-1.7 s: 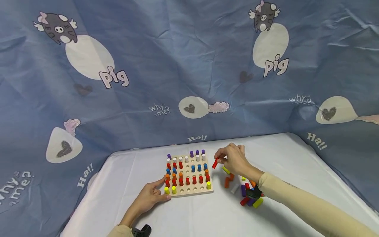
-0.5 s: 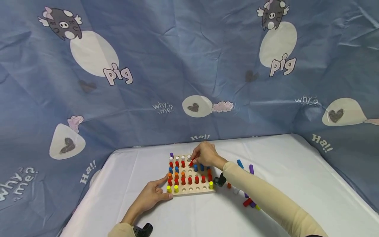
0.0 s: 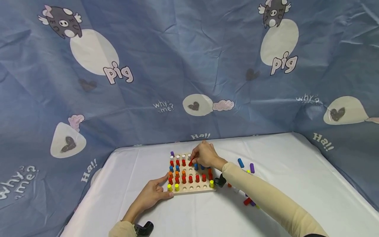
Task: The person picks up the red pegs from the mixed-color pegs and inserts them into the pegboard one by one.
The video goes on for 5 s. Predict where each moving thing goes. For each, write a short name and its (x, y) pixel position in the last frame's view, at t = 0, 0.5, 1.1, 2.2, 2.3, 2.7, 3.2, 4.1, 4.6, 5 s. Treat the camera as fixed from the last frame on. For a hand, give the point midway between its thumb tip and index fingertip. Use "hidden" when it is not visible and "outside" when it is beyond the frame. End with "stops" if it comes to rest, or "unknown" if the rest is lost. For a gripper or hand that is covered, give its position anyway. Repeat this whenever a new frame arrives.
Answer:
red wooden peg: (252, 189) (252, 189) (252, 189) (252, 189) (252, 189) (252, 187) (253, 187) (249, 181) (230, 166) (217, 159)
right hand: (187, 161) (187, 161) (185, 161) (242, 174) (245, 177) (245, 188) (248, 188) (243, 176) (226, 161) (214, 155)

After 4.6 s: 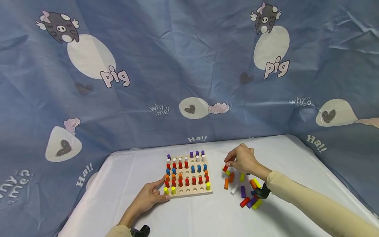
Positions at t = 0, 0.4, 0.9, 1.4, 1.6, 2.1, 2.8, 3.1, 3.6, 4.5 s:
red wooden peg: (226, 168) (213, 161) (197, 161) (195, 164) stops
right hand: (222, 163) (210, 157) (194, 158) (191, 160) (190, 159) stops

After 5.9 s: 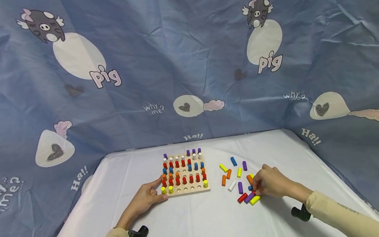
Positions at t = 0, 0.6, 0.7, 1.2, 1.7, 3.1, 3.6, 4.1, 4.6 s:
red wooden peg: (257, 193) (258, 193) (257, 193) (246, 180) (222, 165) (196, 161) stops
right hand: (252, 194) (252, 194) (251, 193) (236, 181) (217, 163) (192, 160) (190, 161) (191, 159) (216, 168)

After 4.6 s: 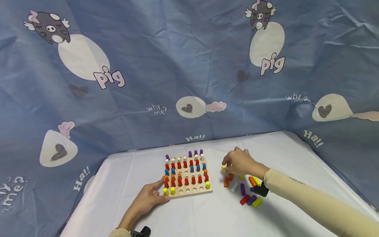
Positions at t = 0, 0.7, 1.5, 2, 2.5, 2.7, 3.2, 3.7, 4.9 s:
red wooden peg: (245, 199) (245, 199) (245, 197) (246, 197) (247, 195) (244, 196) (222, 174) (212, 158) (203, 161)
right hand: (218, 169) (241, 198) (239, 200) (241, 199) (240, 198) (236, 193) (221, 171) (211, 156) (199, 161)

